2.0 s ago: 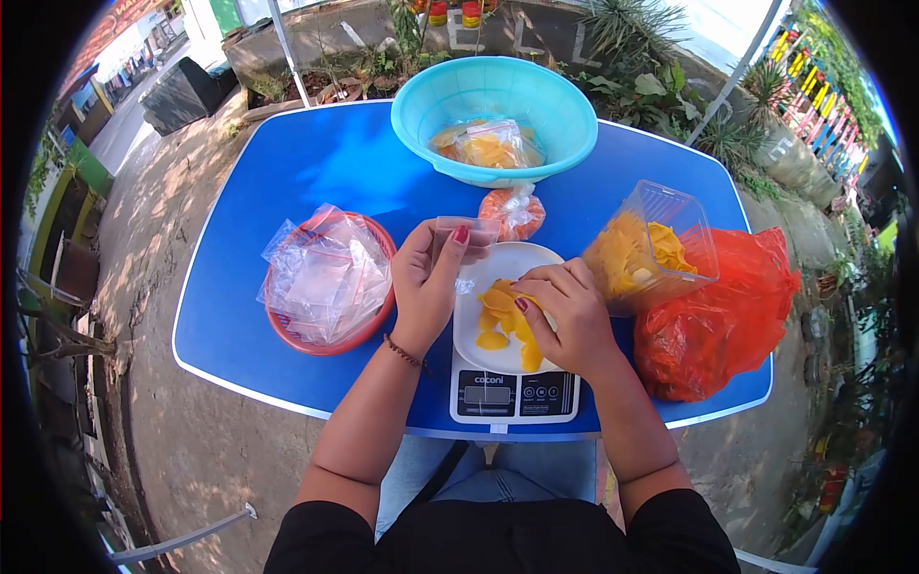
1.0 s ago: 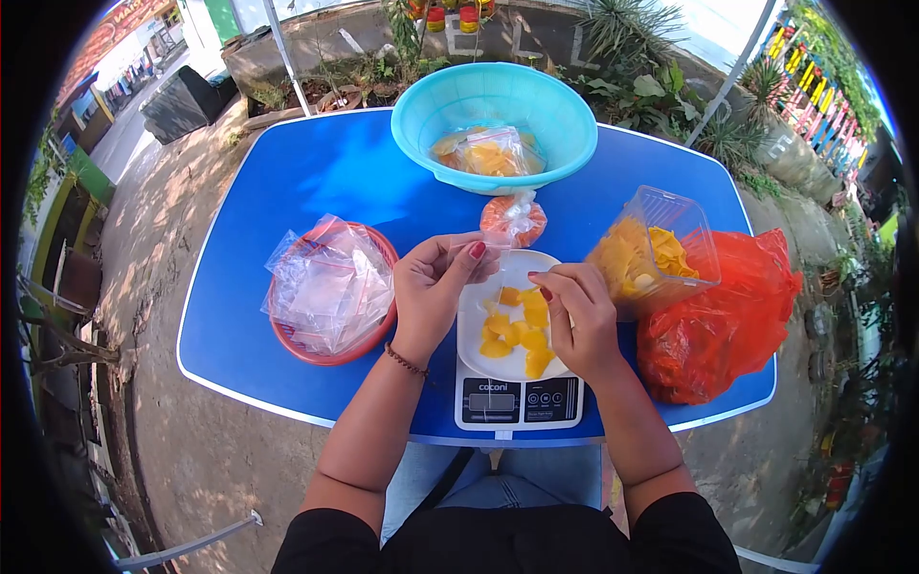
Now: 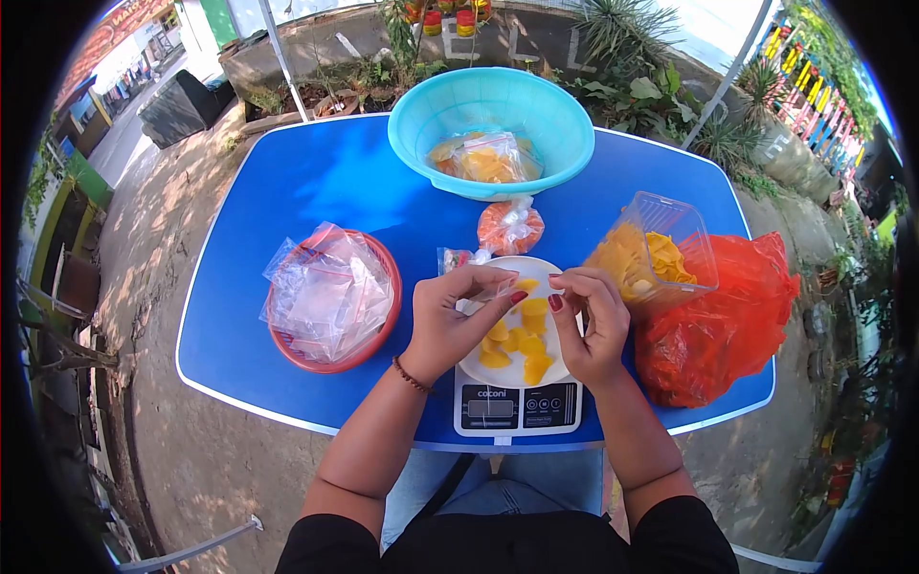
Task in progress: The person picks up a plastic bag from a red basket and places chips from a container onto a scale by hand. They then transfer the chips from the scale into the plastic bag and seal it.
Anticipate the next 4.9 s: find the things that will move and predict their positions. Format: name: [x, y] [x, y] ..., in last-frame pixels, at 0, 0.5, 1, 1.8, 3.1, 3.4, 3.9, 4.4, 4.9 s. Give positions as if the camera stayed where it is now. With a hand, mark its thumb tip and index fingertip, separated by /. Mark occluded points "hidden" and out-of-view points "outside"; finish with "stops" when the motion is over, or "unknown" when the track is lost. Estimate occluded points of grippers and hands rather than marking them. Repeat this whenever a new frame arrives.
small clear zip bag: [485, 294] [475, 279] [477, 279] [477, 280] [612, 261] [516, 266] [458, 266] [471, 267] [467, 267]
oblong yellow chip: [536, 369] [536, 369] [526, 363] [527, 370] [656, 247] [548, 266] [470, 258] [485, 268] hidden
left hand: [514, 299]/[506, 278] [498, 281]/[492, 266] [501, 282]/[495, 265] [501, 285]/[495, 268] [628, 245]/[626, 227] [523, 264]/[526, 246] [452, 250]/[461, 239] [463, 258]/[472, 250] [454, 250]/[469, 239]
right hand: [553, 300]/[554, 287] [538, 372]/[530, 333] [536, 364]/[538, 345] [530, 375]/[531, 350] [669, 275]/[685, 255] [560, 276]/[567, 254] [519, 331]/[515, 313] [515, 310]/[518, 277] [527, 310]/[522, 291]

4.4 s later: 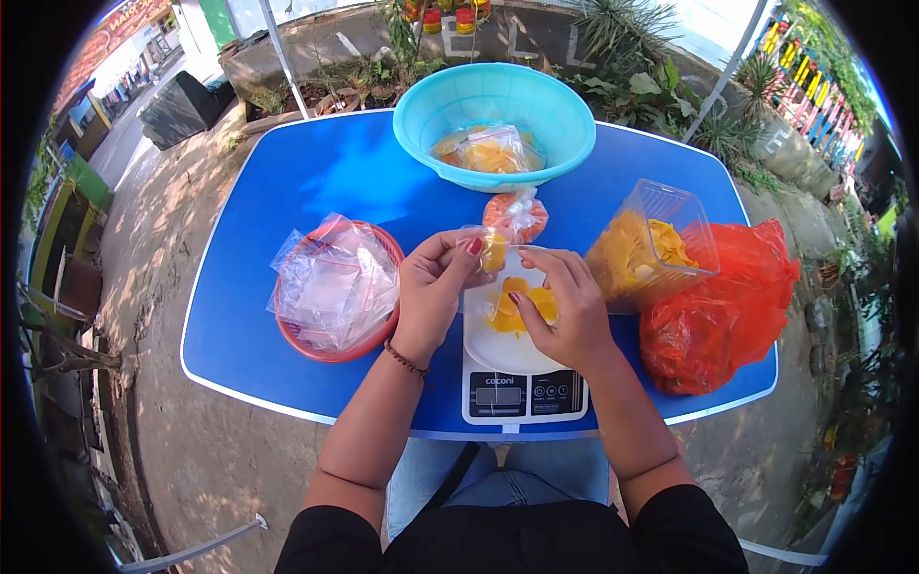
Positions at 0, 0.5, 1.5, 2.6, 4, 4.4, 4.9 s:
small clear zip bag: [478, 254] [474, 254] [495, 293] [493, 286] [499, 290] [505, 287] [487, 265]
yellow chip: hidden hidden hidden hidden [562, 267] [531, 281] hidden
left hand: [470, 245]/[479, 237] [461, 237]/[476, 227] [524, 303]/[513, 272] [501, 272]/[499, 254] [509, 280]/[507, 260] [528, 298]/[520, 269] [477, 245]/[495, 232]
right hand: [522, 295]/[525, 263] [533, 296]/[529, 277] [544, 287]/[549, 277] [556, 262]/[554, 253] [565, 265]/[570, 243] [542, 281]/[545, 273] [545, 302]/[539, 284]

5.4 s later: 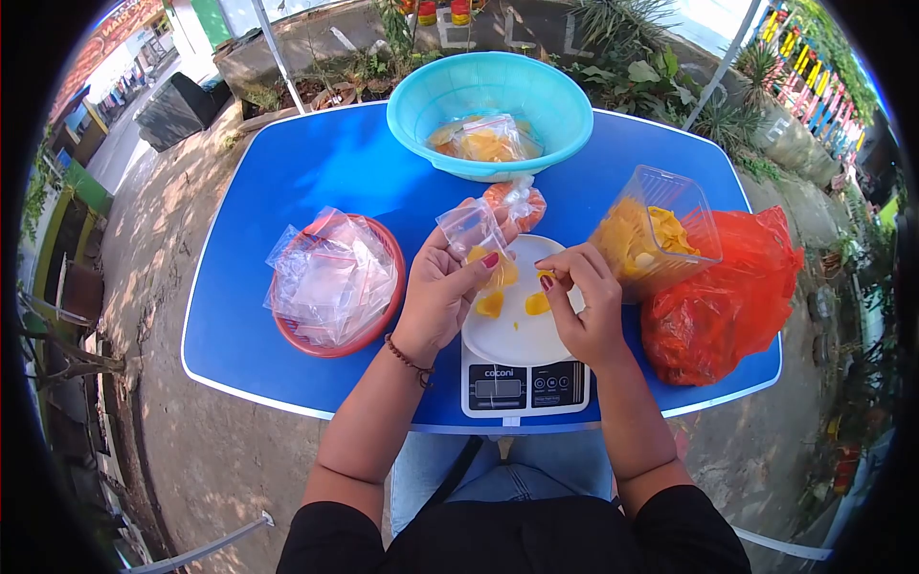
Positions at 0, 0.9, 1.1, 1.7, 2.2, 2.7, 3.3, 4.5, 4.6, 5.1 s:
small clear zip bag: [478, 243] [476, 231] [480, 226] [508, 242] [507, 275] [493, 238] [488, 238] [487, 226] [491, 223] [494, 235]
triangular yellow chip: [546, 274] hidden hidden [543, 272] hidden hidden hidden [548, 297] stops
left hand: [492, 259]/[476, 203] [494, 254]/[487, 220] [491, 252]/[488, 211] [513, 279]/[503, 232] [520, 285]/[512, 223] [502, 271]/[500, 219] [485, 254]/[495, 224] [488, 256]/[489, 224] [484, 258]/[488, 218] [495, 261]/[487, 225]
right hand: [550, 287]/[542, 271] [539, 302]/[517, 280] [540, 301]/[522, 276] [558, 285]/[552, 266] [551, 290]/[541, 276] [558, 296]/[545, 281] [549, 300]/[528, 261] stops

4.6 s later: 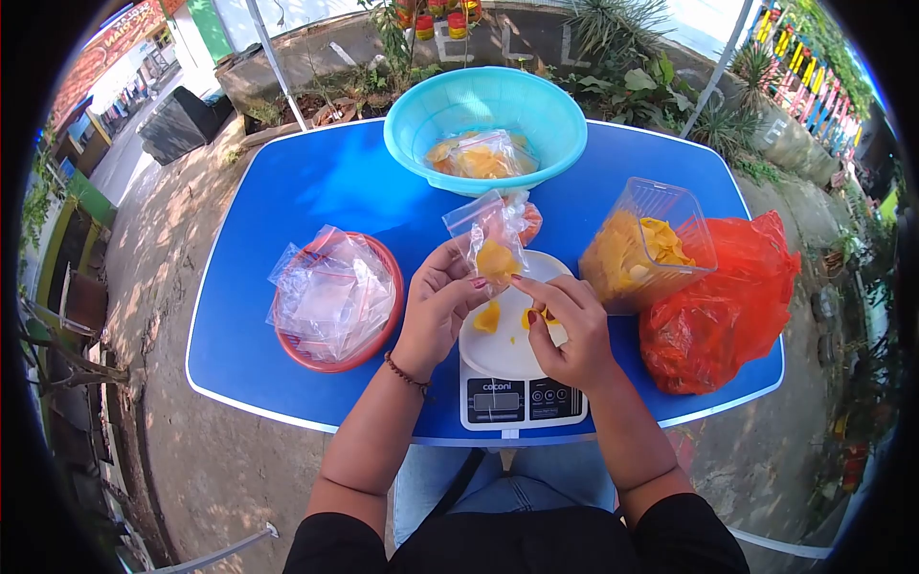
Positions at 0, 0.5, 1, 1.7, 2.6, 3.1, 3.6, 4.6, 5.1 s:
small clear zip bag: [485, 240] [488, 251] [488, 260] [482, 248] [500, 263] [503, 263] [472, 262] [487, 290] [504, 312]
triangular yellow chip: [543, 311] [547, 311] [555, 307] hidden hidden hidden hidden [549, 285] [531, 310]
left hand: [479, 274]/[482, 235] [489, 277]/[482, 242] [486, 273]/[481, 248] [470, 258]/[485, 243] [509, 315]/[506, 248] [494, 274]/[491, 250] [468, 260]/[482, 235] [494, 282]/[505, 266] [522, 325]/[518, 296]
right hand: [539, 319]/[520, 283] [542, 318]/[524, 282] [548, 310]/[535, 278] [544, 311]/[529, 298] [552, 292]/[552, 288] [530, 309]/[537, 303] [541, 307]/[532, 294] [554, 290]/[561, 272] [546, 309]/[554, 305]

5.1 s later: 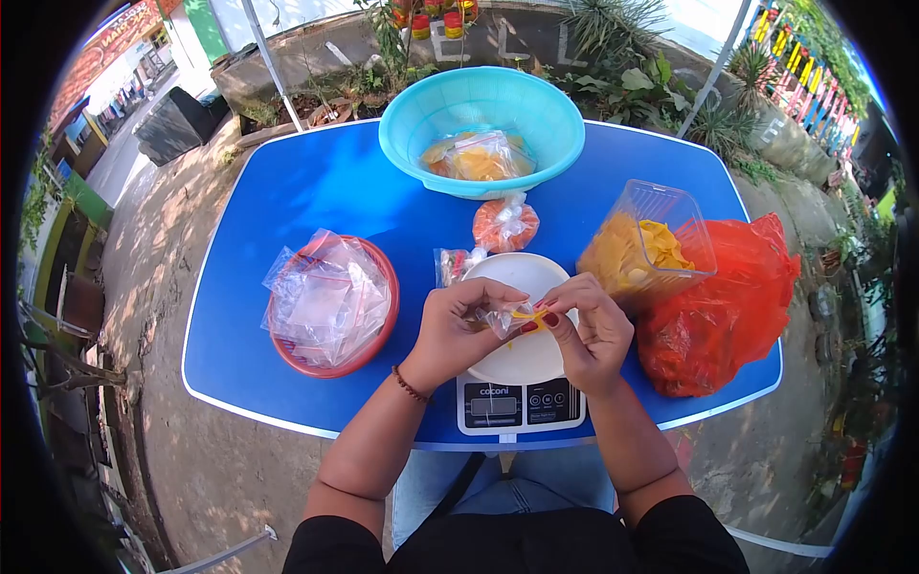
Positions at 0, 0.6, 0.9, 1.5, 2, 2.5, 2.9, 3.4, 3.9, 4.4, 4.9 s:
small clear zip bag: [501, 317] [517, 306] [529, 286] [521, 269] [511, 267] [502, 266] [511, 254] [506, 262] [498, 259] [503, 269] [491, 259]
triangular yellow chip: [528, 316] [520, 312] [525, 299] [523, 289] [521, 280] [508, 283] [515, 275] [514, 281] [509, 278] [513, 279] [502, 273]
left hand: [519, 330]/[515, 301] [521, 312]/[519, 281] [501, 286]/[496, 276] [514, 312]/[505, 280] [508, 309]/[503, 290] [514, 304]/[499, 280] [505, 298]/[502, 262] [502, 304]/[494, 272] [508, 299]/[498, 267] [508, 290]/[497, 258] [499, 299]/[503, 254]
right hand: [543, 314]/[551, 311] [551, 301]/[555, 294] [569, 291]/[573, 284] [529, 312]/[544, 265] [535, 306]/[550, 272] [559, 297]/[559, 275] [537, 308]/[545, 306] [528, 310]/[541, 288] [530, 308]/[541, 274] [536, 307]/[547, 287] [546, 304]/[544, 288]

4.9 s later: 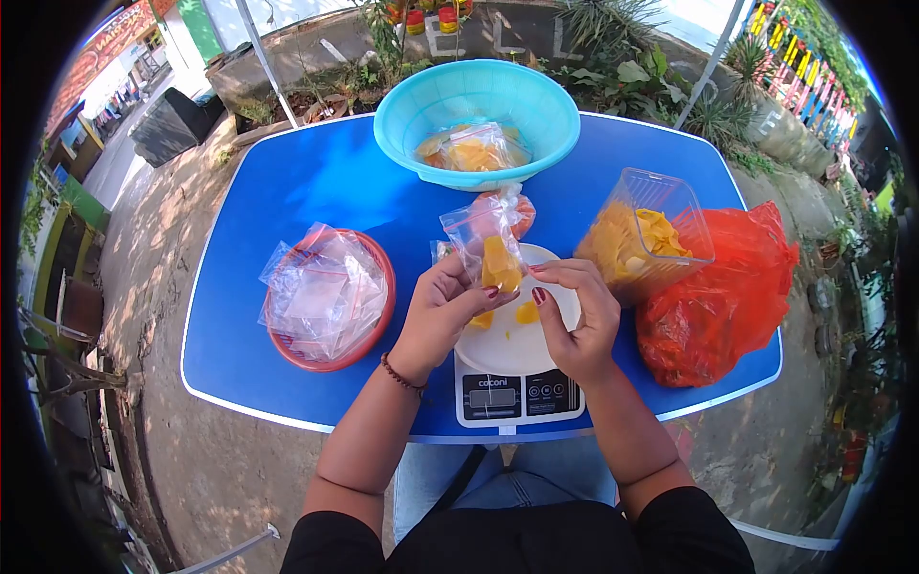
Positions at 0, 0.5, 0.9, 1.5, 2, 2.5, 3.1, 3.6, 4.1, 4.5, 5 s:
small clear zip bag: [487, 248] [485, 260] [453, 257] [474, 281] [487, 295] [503, 298] [468, 272] [490, 290] [463, 269] [460, 269] [473, 273]
triangular yellow chip: [498, 263] [496, 271] [466, 279] hidden hidden hidden hidden hidden hidden hidden hidden
yellow chip: hidden hidden hidden hidden hidden hidden [517, 312] [547, 277] hidden hidden hidden
left hand: [496, 288]/[499, 244] [496, 281]/[499, 247] [445, 251]/[469, 238] [471, 257]/[483, 252] [514, 305]/[504, 283] [519, 308]/[513, 287] [448, 242]/[477, 238] [516, 304]/[512, 272] [454, 248]/[466, 251] [447, 245]/[463, 249] [463, 250]/[476, 254]
right hand: [543, 293]/[541, 276] [544, 294]/[541, 276] [509, 329]/[498, 310] [529, 294]/[525, 286] [555, 285]/[557, 275] [549, 290]/[541, 280] [517, 317]/[512, 305] [557, 287]/[567, 276] [521, 307]/[508, 288] [514, 319]/[501, 309] [516, 320]/[501, 309]

